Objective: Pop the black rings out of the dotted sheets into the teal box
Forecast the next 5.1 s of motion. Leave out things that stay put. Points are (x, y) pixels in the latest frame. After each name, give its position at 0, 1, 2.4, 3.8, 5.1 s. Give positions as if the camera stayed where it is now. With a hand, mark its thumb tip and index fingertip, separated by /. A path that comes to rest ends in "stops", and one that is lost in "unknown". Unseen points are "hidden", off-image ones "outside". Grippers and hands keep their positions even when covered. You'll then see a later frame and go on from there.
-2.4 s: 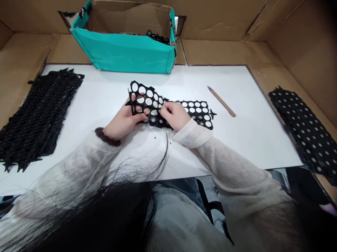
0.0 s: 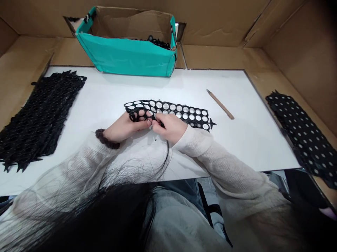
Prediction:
black perforated rubber sheet: (166, 113) (161, 105) stops
left hand: (154, 123)/(153, 120) (145, 119)/(148, 117) (147, 112)/(147, 111) (154, 112)/(151, 111) (157, 105)/(151, 117)
right hand: (151, 123)/(158, 127) (178, 94)/(179, 101) (155, 111)/(159, 113) (171, 97)/(171, 106) (156, 110)/(162, 118)

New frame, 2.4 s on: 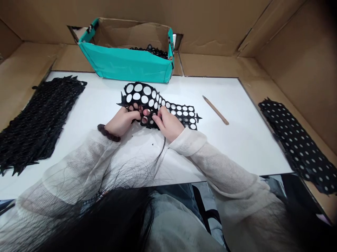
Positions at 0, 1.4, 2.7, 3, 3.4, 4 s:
black perforated rubber sheet: (158, 106) (159, 109) (159, 109) (158, 109) (158, 110) (166, 115)
handful of black rings: hidden hidden hidden hidden (174, 119) (172, 61)
left hand: (144, 117)/(144, 115) (152, 117)/(149, 116) (154, 110)/(149, 121) (154, 110)/(148, 119) (147, 108)/(141, 111) (142, 107)/(140, 110)
right hand: (153, 116)/(157, 118) (168, 103)/(168, 111) (153, 115)/(159, 122) (153, 112)/(158, 122) (166, 109)/(167, 107) (167, 54)/(165, 57)

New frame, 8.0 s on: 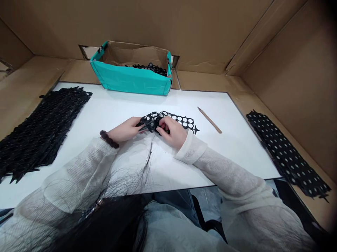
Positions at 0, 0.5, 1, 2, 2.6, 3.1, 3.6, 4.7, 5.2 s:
left hand: (149, 126)/(144, 131) (154, 130)/(147, 137) (154, 131)/(147, 138) (152, 127)/(147, 138) (151, 122)/(150, 127) (149, 124)/(153, 124) (143, 114)/(142, 120) (157, 120)/(154, 123) unknown
right hand: (158, 128)/(160, 127) (154, 131)/(161, 131) (159, 129)/(161, 130) (170, 114)/(172, 117) (167, 111)/(171, 118) (163, 121)/(163, 123) (141, 174)/(138, 170) (159, 125)/(162, 127) (166, 123)/(163, 126)

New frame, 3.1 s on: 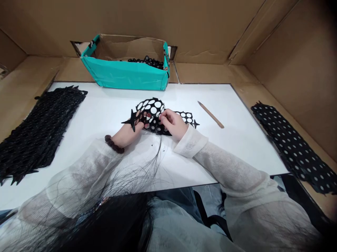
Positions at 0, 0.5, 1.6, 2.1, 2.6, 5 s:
left hand: (146, 122)/(150, 122) (140, 112)/(139, 118) (155, 117)/(151, 121) unknown
right hand: (160, 118)/(161, 120) (139, 174)/(136, 169) (157, 122)/(161, 124) (164, 120)/(162, 123) (172, 107)/(176, 116) (174, 113)/(174, 118)

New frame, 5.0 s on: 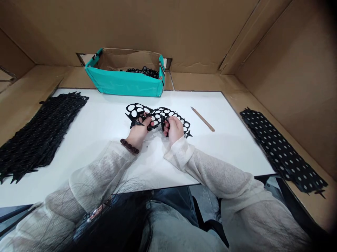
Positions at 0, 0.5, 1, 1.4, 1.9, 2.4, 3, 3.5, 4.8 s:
black perforated rubber sheet: (158, 117) (158, 117) (150, 117) (150, 117) (153, 117) (153, 116) (153, 124) (151, 115) (153, 114)
left hand: (150, 117)/(150, 119) (148, 119)/(149, 118) (144, 114)/(140, 122) (145, 118)/(140, 116) (150, 126)/(151, 126) unknown
right hand: (168, 117)/(168, 122) (168, 115)/(166, 121) (172, 112)/(169, 112) (170, 112)/(167, 115) (155, 123)/(159, 128) (161, 120)/(162, 125) (171, 115)/(173, 118) (160, 116)/(160, 122) (157, 125)/(160, 132)

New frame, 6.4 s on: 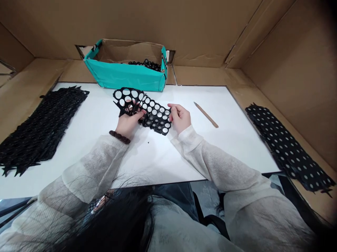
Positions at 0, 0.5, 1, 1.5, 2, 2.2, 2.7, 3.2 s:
left hand: (144, 111)/(139, 105) (144, 112)/(139, 107) (146, 115)/(141, 107) (147, 113)/(144, 111) (147, 112)/(142, 108) (144, 113)/(141, 108) (146, 113)/(143, 108) (146, 119)/(144, 121)
right hand: (172, 106)/(166, 107) (146, 112)/(147, 117) (144, 113)/(149, 119) (151, 113)/(152, 119) (159, 108)/(157, 115) (167, 103)/(165, 109) (154, 107)/(151, 108) (150, 111)/(153, 120)

